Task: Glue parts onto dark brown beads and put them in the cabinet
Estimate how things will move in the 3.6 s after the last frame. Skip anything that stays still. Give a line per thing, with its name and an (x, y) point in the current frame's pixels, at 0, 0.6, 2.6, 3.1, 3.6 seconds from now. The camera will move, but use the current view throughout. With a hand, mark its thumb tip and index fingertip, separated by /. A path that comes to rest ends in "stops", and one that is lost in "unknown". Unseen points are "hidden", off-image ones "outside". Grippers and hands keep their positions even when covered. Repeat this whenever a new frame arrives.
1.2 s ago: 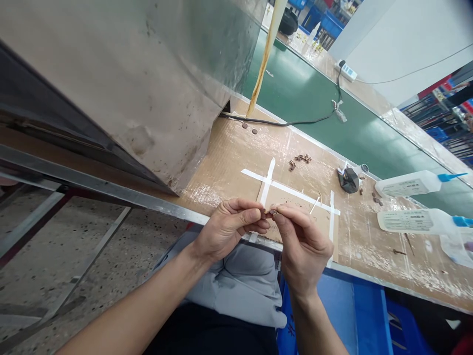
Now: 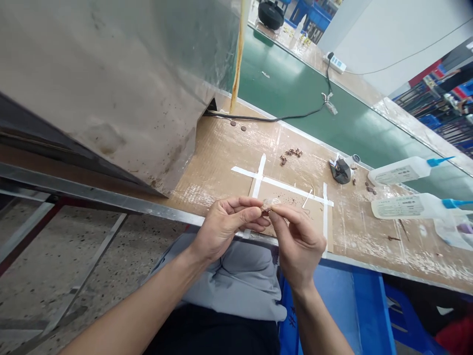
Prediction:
dark brown oval bead: (264, 211) (348, 234) hidden hidden hidden
small copper-brown part: (268, 210) (352, 235) hidden hidden hidden
right hand: (275, 214)/(272, 211) (364, 240)/(355, 235) unknown

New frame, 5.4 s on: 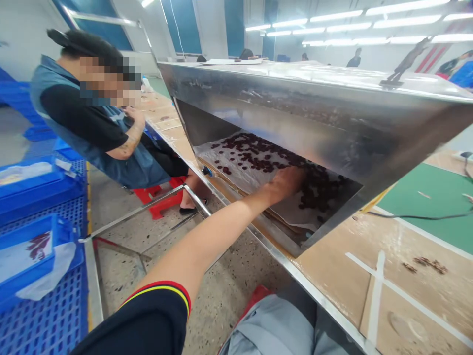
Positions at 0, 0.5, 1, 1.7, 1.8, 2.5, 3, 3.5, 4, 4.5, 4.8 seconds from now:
small copper-brown part: hidden hidden hidden outside outside (429, 321) (425, 319) (429, 315) (425, 311) (432, 312) (450, 318)

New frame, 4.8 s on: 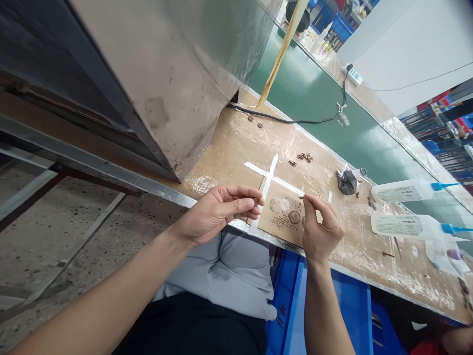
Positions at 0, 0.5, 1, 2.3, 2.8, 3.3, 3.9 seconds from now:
dark brown oval bead: (256, 202) (261, 205) (261, 208) (263, 210) (265, 210) (269, 211) (355, 243)
small copper-brown part: (301, 197) (294, 207) (286, 205) (270, 212) (271, 211) (273, 211) (359, 244)
left hand: (257, 204)/(261, 198) (260, 207)/(263, 200) (261, 210)/(263, 204) (264, 209)/(264, 205) (268, 210)/(266, 206) (272, 211)/(270, 209) (269, 203)/(267, 203)
right hand: (309, 201)/(306, 197) (303, 210)/(302, 206) (294, 209)/(293, 203) (277, 212)/(277, 208) (276, 214)/(276, 211) (278, 216)/(278, 212) (365, 248)/(360, 243)

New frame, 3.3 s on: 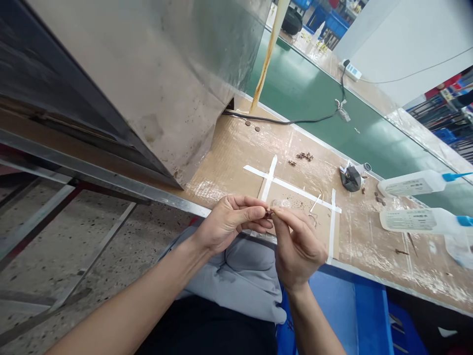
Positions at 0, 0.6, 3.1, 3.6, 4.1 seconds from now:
dark brown oval bead: (268, 212) (361, 241) hidden hidden hidden
small copper-brown part: (271, 211) (365, 242) hidden hidden hidden
right hand: (276, 216)/(275, 212) (372, 245)/(367, 240) (344, 252)/(349, 255) (344, 248)/(349, 250) (404, 292)/(391, 291)

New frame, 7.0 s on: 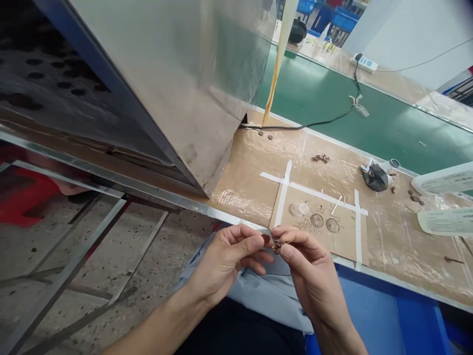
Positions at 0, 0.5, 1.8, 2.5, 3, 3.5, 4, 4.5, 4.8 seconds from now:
dark brown oval bead: (266, 239) (272, 264) (267, 214) stops
small copper-brown part: (277, 245) (278, 260) (305, 206) (304, 205) (302, 209) (306, 205) (302, 202) (293, 220) (294, 222)
left hand: (267, 238)/(261, 246) (277, 261)/(267, 266) (268, 218)/(272, 210) stops
right hand: (281, 249)/(283, 244) (276, 263)/(276, 261) (312, 207)/(308, 205) (313, 207)/(308, 205) (311, 210)/(306, 208) (314, 208)/(310, 204) (314, 206)/(305, 203) (304, 225)/(294, 222) (306, 226)/(297, 222)

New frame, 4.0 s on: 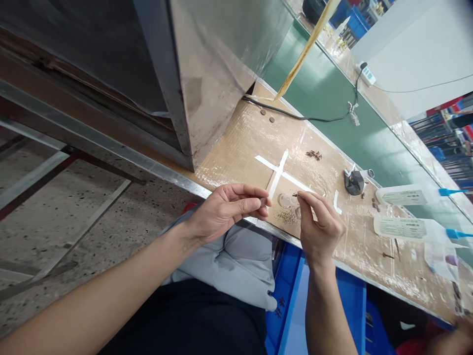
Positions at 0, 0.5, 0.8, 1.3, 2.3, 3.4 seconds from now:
dark brown oval bead: (263, 201) (264, 201) (264, 202) (267, 198) (272, 205) (275, 204)
small copper-brown part: (296, 194) (282, 211) (283, 212) (316, 218) (283, 203) (279, 206)
left hand: (263, 205)/(268, 199) (264, 205)/(269, 198) (265, 203)/(268, 198) (268, 202)/(269, 194) (273, 205)/(269, 201) (277, 205)/(273, 201)
right hand: (306, 199)/(299, 195) (291, 217)/(283, 212) (293, 218)/(286, 213) (320, 223)/(327, 219) (291, 206)/(291, 202) (286, 209)/(287, 205)

